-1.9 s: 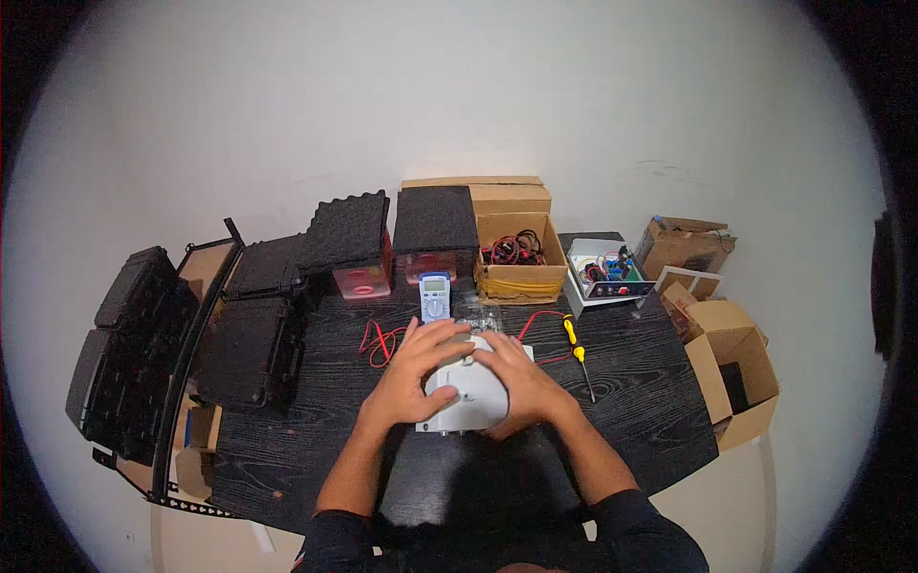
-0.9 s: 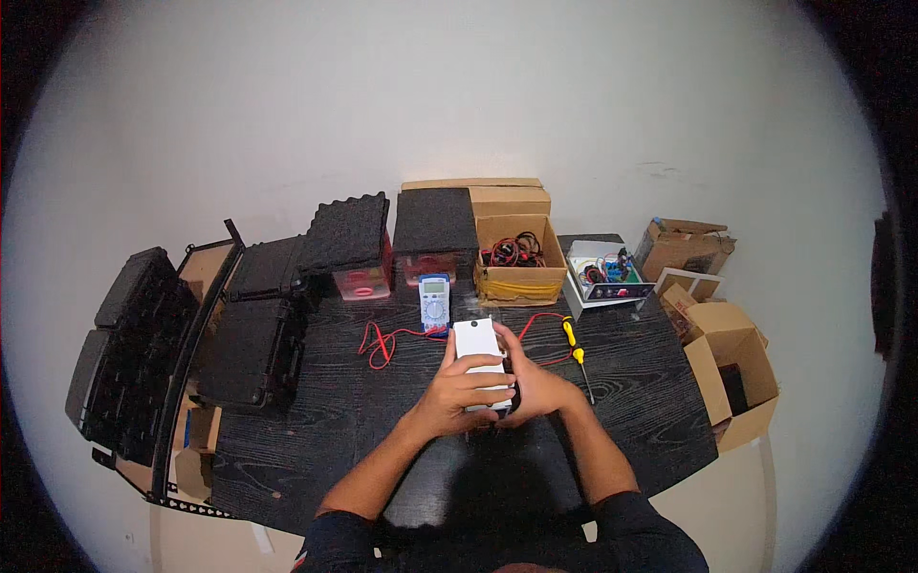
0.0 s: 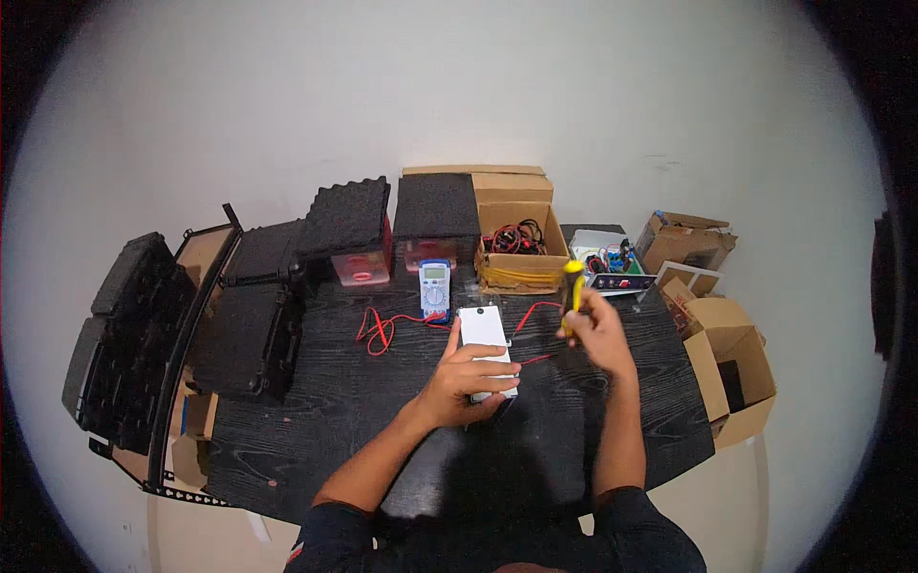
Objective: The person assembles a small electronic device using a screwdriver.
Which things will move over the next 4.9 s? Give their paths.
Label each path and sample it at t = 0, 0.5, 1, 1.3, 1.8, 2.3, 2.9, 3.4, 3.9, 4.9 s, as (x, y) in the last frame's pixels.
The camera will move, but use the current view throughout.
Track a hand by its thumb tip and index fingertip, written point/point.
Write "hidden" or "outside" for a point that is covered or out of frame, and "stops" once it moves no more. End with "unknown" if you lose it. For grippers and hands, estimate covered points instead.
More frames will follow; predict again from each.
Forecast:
yellow and black screwdriver: (572, 304) (567, 322) (554, 329) (542, 321) (550, 330) (550, 319) (548, 322) (548, 323) (547, 311) (552, 322)
right hand: (571, 318)/(571, 301) (569, 341)/(561, 297) (552, 343)/(541, 301) (555, 340)/(526, 295) (545, 349)/(529, 314) (555, 332)/(532, 315) (557, 334)/(534, 302) (554, 338)/(535, 308) (557, 327)/(530, 300) (560, 344)/(536, 311)

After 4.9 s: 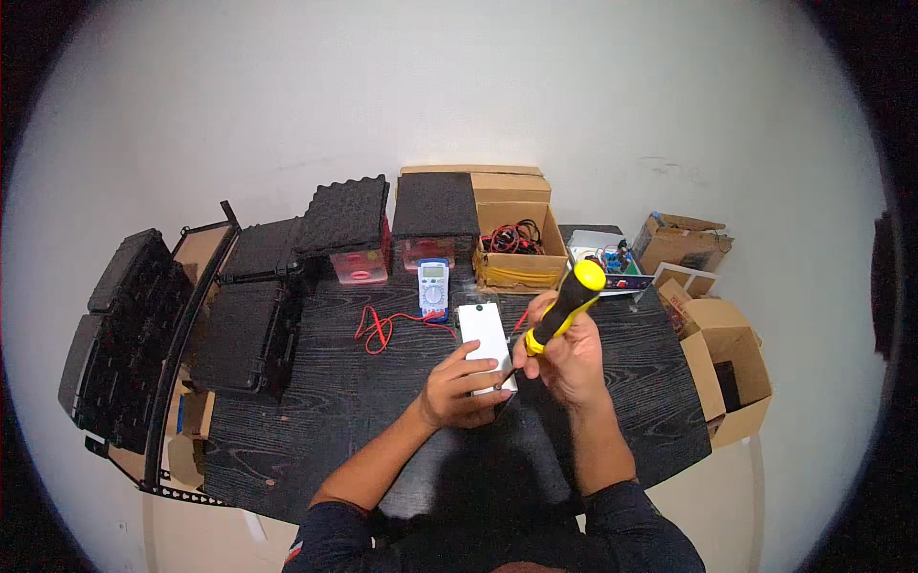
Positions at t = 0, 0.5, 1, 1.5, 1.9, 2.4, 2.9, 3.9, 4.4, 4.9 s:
yellow and black screwdriver: (554, 318) (553, 306) (549, 247) (570, 308) (568, 326) (559, 324) (532, 232) (500, 221) (498, 225) (503, 228)
left hand: (494, 406)/(506, 394) (491, 400)/(506, 392) (490, 403)/(508, 393) (489, 399)/(505, 392) (490, 396)/(505, 391) (488, 397)/(506, 389) (450, 338)/(461, 305) (475, 319)/(471, 301) (467, 307)/(481, 305) (467, 308)/(481, 306)
right hand: (558, 341)/(534, 309) (566, 313)/(543, 282) (558, 255)/(549, 234) (581, 320)/(573, 280) (573, 343)/(560, 287) (562, 344)/(548, 289) (534, 242)/(535, 216) (496, 235)/(492, 213) (492, 240)/(490, 218) (497, 241)/(495, 211)

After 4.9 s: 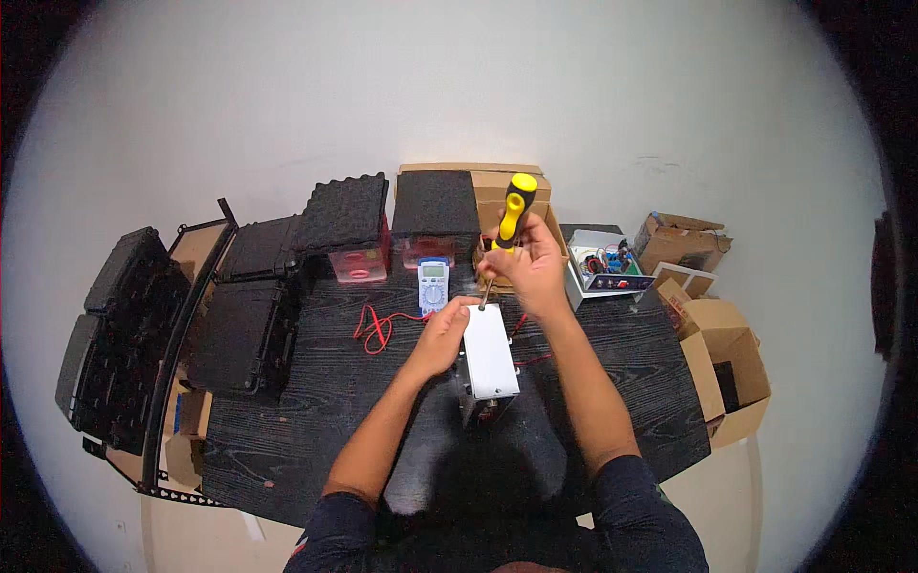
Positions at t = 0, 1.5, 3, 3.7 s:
yellow and black screwdriver: (508, 228) (512, 220) (485, 221) (488, 225)
right hand: (501, 241)/(499, 210) (520, 225)/(509, 211) (500, 227)/(480, 225) (498, 225)/(483, 225)

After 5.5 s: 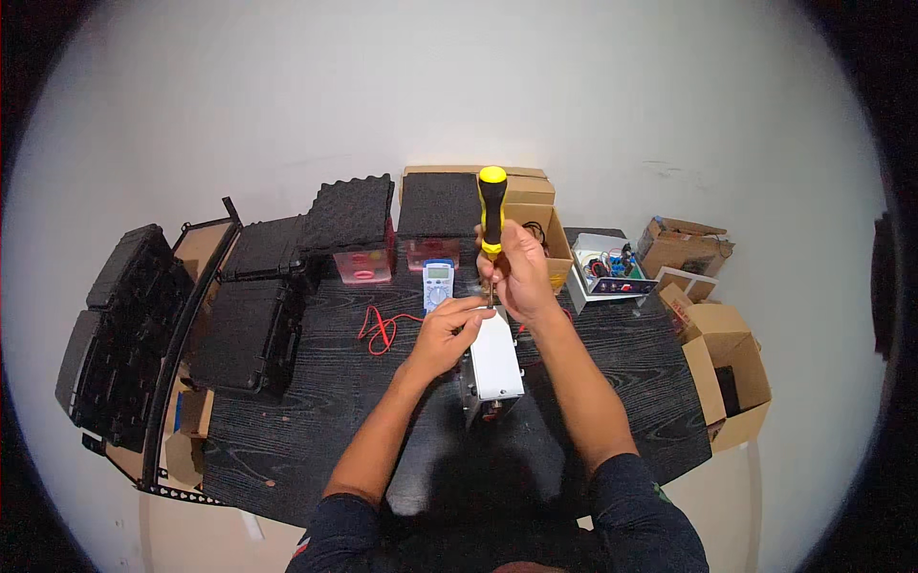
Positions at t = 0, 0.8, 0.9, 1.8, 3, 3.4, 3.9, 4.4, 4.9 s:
yellow and black screwdriver: (491, 225) (562, 219) (562, 222) (557, 333) (566, 346) stops
white metal device cover: (495, 355) (492, 354) (492, 354) (490, 355) (461, 404) stops
metal device chassis with circuit board: (491, 410) (490, 411) (490, 410) (490, 412) (456, 444) (455, 446) (457, 446) (457, 445) hidden
left hand: (479, 318)/(490, 311) (479, 320)/(490, 311) (479, 320)/(489, 305) (495, 342)/(488, 301) (403, 367)/(419, 368) (404, 369)/(422, 367) (429, 456)/(411, 372) (429, 453)/(410, 371) (451, 447)/(449, 370)
right hand: (512, 224)/(491, 229) (574, 227)/(543, 220) (576, 230)/(544, 223) (553, 337)/(565, 336) (488, 437)/(452, 374) (478, 438)/(452, 375) (427, 422)/(424, 364) (427, 419)/(424, 364) (519, 380)/(516, 366)

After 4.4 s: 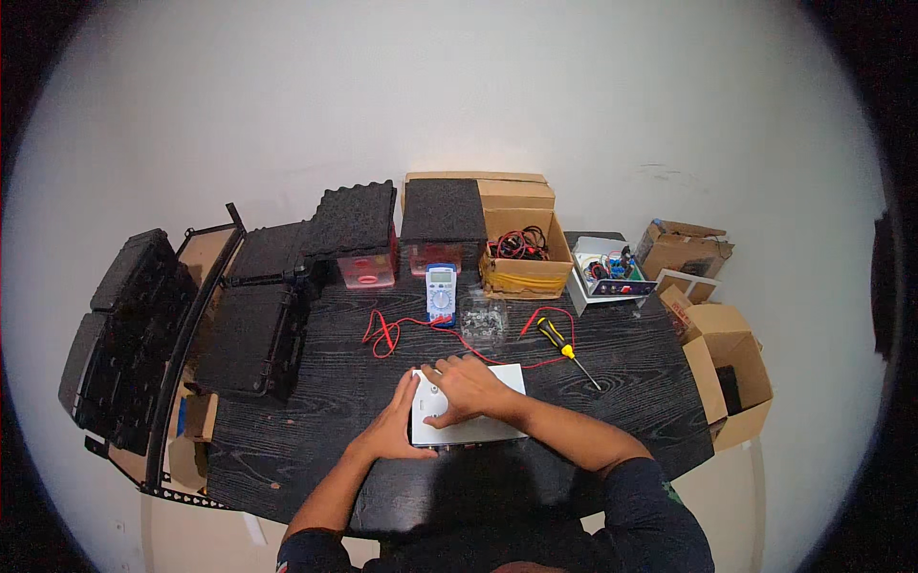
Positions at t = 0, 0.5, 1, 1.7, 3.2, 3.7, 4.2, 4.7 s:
white metal device cover: (468, 407) (473, 404) (477, 405) (476, 407) (503, 366) (633, 327) (632, 338) (628, 336)
metal device chassis with circuit board: (462, 446) hidden hidden hidden (471, 436) (467, 410) stops
left hand: (434, 454)/(415, 372) (456, 447)/(454, 371) (479, 445)/(494, 366) (478, 444)/(492, 367) (425, 362)/(438, 356) (414, 380)/(418, 364) (424, 381)/(427, 368) (430, 383)/(431, 367)
right hand: (432, 420)/(429, 366) (523, 382)/(520, 368) (528, 378)/(520, 380) (513, 398)/(513, 389) (522, 405)/(514, 387) (661, 345)/(655, 337) (657, 349)/(650, 343) (667, 354)/(671, 351)

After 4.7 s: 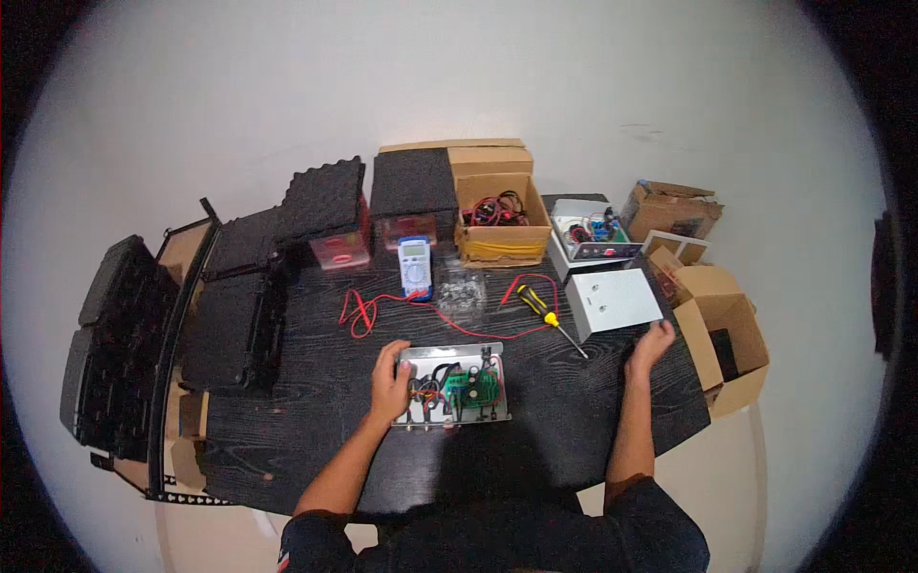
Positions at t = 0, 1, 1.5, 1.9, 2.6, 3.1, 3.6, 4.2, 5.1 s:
yellow and black screwdriver: (545, 312) (453, 317) (430, 327) (423, 334) (413, 340) (414, 326) (440, 335) (434, 366) (415, 377)
right hand: (652, 317)/(656, 313) (459, 333)/(458, 306) (441, 346)/(436, 328) (435, 351)/(429, 334) (427, 362)/(423, 343) (426, 351)/(416, 320) (457, 351)/(453, 327) (445, 386)/(438, 363) (429, 400)/(418, 377)

